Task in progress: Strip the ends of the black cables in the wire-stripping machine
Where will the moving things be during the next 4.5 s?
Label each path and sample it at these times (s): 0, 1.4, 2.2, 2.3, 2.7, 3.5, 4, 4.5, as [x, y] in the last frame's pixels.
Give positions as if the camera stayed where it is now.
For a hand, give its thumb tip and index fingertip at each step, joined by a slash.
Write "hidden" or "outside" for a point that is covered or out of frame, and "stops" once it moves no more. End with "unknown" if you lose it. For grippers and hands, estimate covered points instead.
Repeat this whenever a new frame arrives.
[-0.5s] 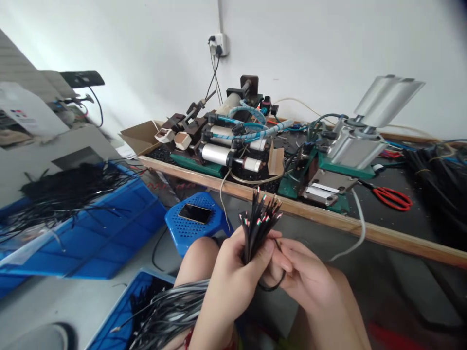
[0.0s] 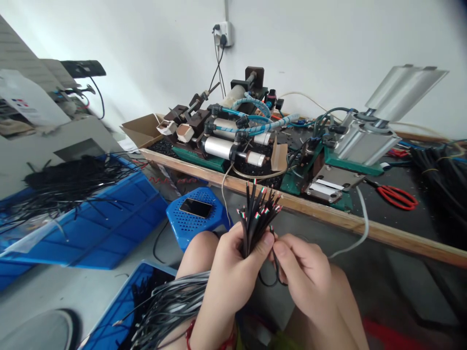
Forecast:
bundle of black cables: [253, 228] [260, 231] [256, 232] [257, 232] [266, 239] [266, 245] [249, 234] [254, 236]
left hand: [273, 233]/[272, 247] [278, 242]/[277, 254] [275, 241]/[274, 255] [276, 243]/[273, 259] [276, 249]/[275, 272] [264, 256]/[261, 271] [266, 243]/[262, 258] [270, 246]/[265, 257]
right hand: [273, 240]/[275, 272] [278, 230]/[275, 237] [278, 239]/[286, 238] [280, 240]/[288, 239] [284, 242]/[284, 240] [289, 256]/[286, 247] [272, 241]/[276, 236] [273, 242]/[280, 242]

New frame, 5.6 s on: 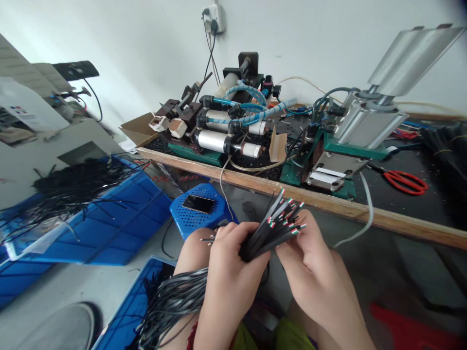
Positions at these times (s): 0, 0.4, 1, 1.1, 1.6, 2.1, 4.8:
bundle of black cables: [264, 236] [239, 227] [241, 228] [240, 228] [241, 229] [244, 229] [248, 233]
left hand: [259, 239]/[265, 240] [249, 227]/[245, 243] [258, 233]/[257, 235] [258, 232]/[255, 238] [259, 235]/[259, 238] [263, 236]/[260, 247] [270, 246]/[262, 227]
right hand: [275, 230]/[278, 234] [294, 226]/[289, 227] [257, 237]/[264, 246] [252, 239]/[267, 248] [265, 239]/[263, 254] [271, 240]/[279, 251] unknown

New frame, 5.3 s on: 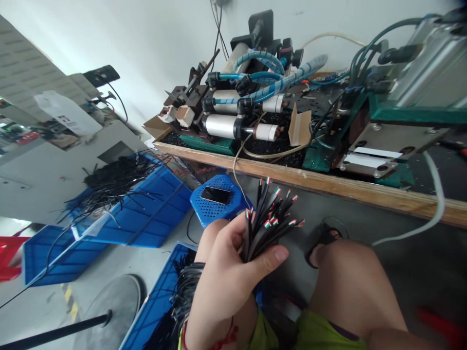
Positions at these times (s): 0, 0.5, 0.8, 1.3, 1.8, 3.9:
bundle of black cables: [263, 231] [258, 232] [260, 235] [262, 232] [267, 233] [292, 293]
left hand: [290, 245]/[281, 226] [286, 250]/[274, 233] [297, 261]/[280, 233] [289, 249]/[278, 235] [293, 257]/[279, 242] unknown

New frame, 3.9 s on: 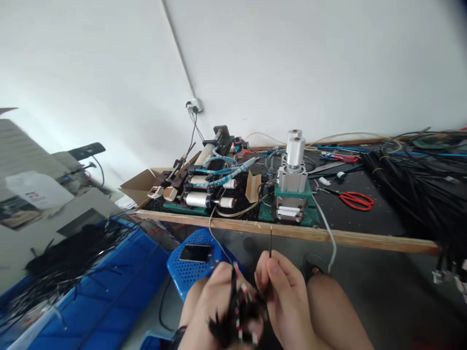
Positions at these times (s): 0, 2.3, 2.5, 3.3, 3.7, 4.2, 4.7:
bundle of black cables: [239, 313] [225, 309] [218, 317] [222, 282] [237, 253] [232, 260] [239, 257]
single black cable: [271, 255] [245, 258] [249, 260] [266, 241] [280, 233] [266, 242] [283, 235]
left hand: [275, 322]/[253, 333] [224, 315]/[219, 326] unknown
right hand: [267, 257]/[263, 291] [236, 267]/[226, 277] [238, 272]/[226, 280] [262, 239]/[246, 254] [273, 230]/[258, 237] [264, 235]/[247, 242] [277, 231]/[264, 243]

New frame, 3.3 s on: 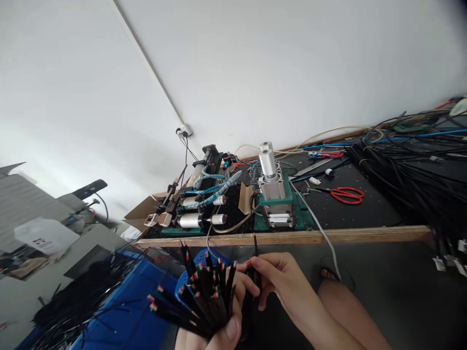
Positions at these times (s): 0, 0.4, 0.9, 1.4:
bundle of black cables: [208, 306] [229, 272] [226, 281] [233, 276]
single black cable: [256, 255] [272, 244] [260, 256] [274, 246]
left hand: [239, 314]/[237, 332] [244, 278]/[244, 303] [242, 290]/[248, 313] [248, 281]/[255, 298]
right hand: [249, 255]/[239, 271] [263, 242]/[254, 251] [254, 249]/[244, 258] [266, 243]/[259, 257]

